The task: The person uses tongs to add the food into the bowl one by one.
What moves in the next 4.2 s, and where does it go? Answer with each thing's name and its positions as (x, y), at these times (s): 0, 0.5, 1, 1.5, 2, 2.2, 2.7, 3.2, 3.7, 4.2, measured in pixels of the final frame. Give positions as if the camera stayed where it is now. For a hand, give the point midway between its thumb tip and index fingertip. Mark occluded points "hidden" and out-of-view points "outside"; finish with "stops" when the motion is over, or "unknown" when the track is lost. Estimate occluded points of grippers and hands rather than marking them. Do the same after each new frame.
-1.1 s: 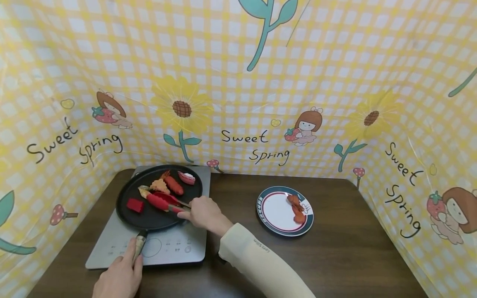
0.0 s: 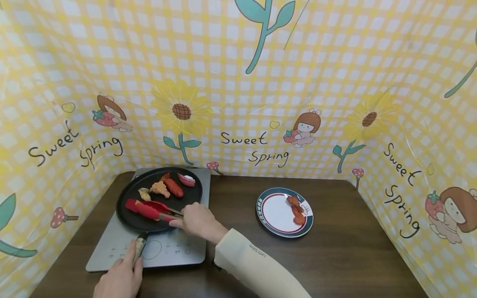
red-tipped metal tongs: (162, 213) (168, 213) (169, 213) (174, 204) (211, 199) (231, 197) (260, 199) (285, 199) (299, 201) (305, 205)
flat yellow diamond-shaped food piece: (150, 207) (153, 209) (154, 212) stops
right hand: (172, 224) (179, 223) (180, 223) (185, 215) (218, 214) (234, 212) (263, 212) (285, 210) (298, 213) (304, 217)

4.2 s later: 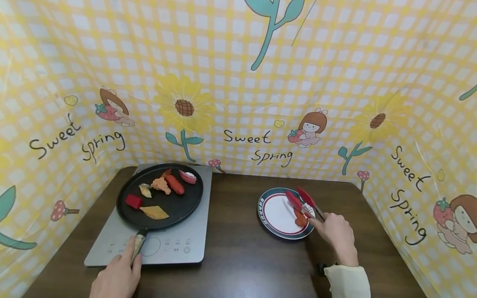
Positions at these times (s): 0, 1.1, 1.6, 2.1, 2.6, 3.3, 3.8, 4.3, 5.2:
red-tipped metal tongs: (308, 207) (305, 213) (300, 212) (298, 210) (299, 207) (301, 203) (304, 205) (303, 204) (292, 204)
brown chicken drumstick: (297, 204) (296, 205) (290, 204) (285, 202) (285, 199) (286, 194) (288, 195) (286, 194) (275, 194)
right hand: (307, 219) (305, 224) (298, 224) (296, 223) (296, 219) (298, 214) (300, 215) (299, 215) (291, 214)

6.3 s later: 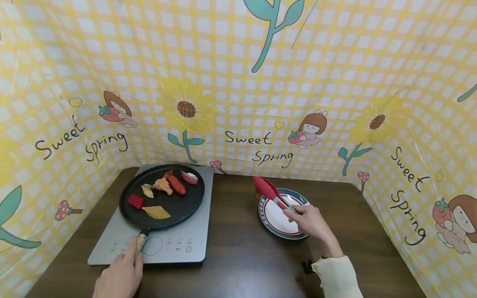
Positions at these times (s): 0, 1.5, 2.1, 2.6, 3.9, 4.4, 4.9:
red-tipped metal tongs: (277, 199) (211, 199) (201, 202) (198, 205) (192, 208) (188, 207) (182, 208)
brown chicken drumstick: (260, 190) (192, 198) (183, 201) (181, 205) (178, 207) (175, 206) (169, 203)
right hand: (276, 214) (215, 210) (204, 212) (202, 216) (197, 219) (194, 218) (191, 219)

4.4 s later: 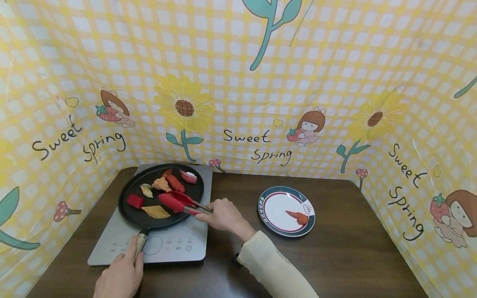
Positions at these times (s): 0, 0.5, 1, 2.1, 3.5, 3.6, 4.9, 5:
red-tipped metal tongs: (187, 206) (181, 207) (178, 205) (175, 203) (205, 192) (211, 194) (281, 215) (283, 216)
brown chicken drumstick: (174, 205) (169, 203) (166, 201) (161, 200) stops
right hand: (193, 217) (190, 218) (188, 216) (181, 213) (214, 208) (218, 207) (281, 221) (284, 222)

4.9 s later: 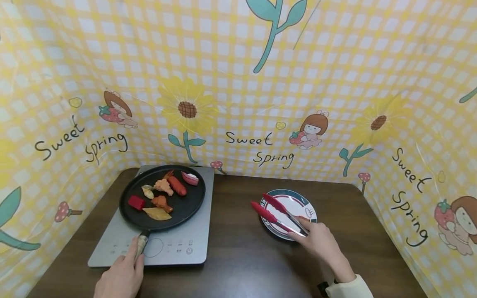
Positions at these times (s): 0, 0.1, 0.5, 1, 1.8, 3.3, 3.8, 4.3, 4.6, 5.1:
red-tipped metal tongs: (282, 219) (285, 219) (301, 223) (312, 225) (316, 228) (310, 223) (307, 222) (307, 219) stops
brown pointed chicken wing: (297, 220) (297, 220) (297, 220) (297, 220) (297, 220) (297, 217) (294, 212) (295, 209) stops
right hand: (283, 224) (286, 225) (300, 232) (313, 236) (322, 242) (309, 235) (306, 230) (303, 229) stops

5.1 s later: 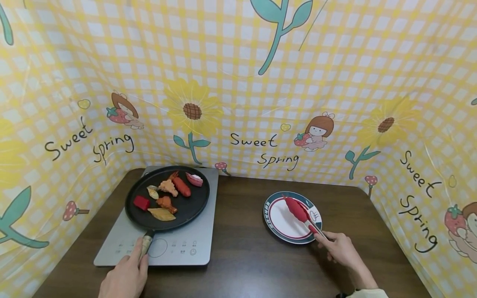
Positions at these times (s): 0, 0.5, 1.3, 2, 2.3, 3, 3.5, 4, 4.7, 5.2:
red-tipped metal tongs: (308, 221) (305, 220) (296, 215) (289, 212) (285, 211) (268, 208) (255, 206) (247, 207) (233, 206) (223, 206)
brown pointed chicken wing: (297, 209) (293, 206) (283, 200) (275, 198) (271, 196) (254, 193) (241, 191) (232, 193) (217, 194) (206, 192)
right hand: (305, 233) (302, 235) (292, 230) (285, 229) (282, 228) (267, 225) (255, 224) (246, 223) (234, 222) (225, 219)

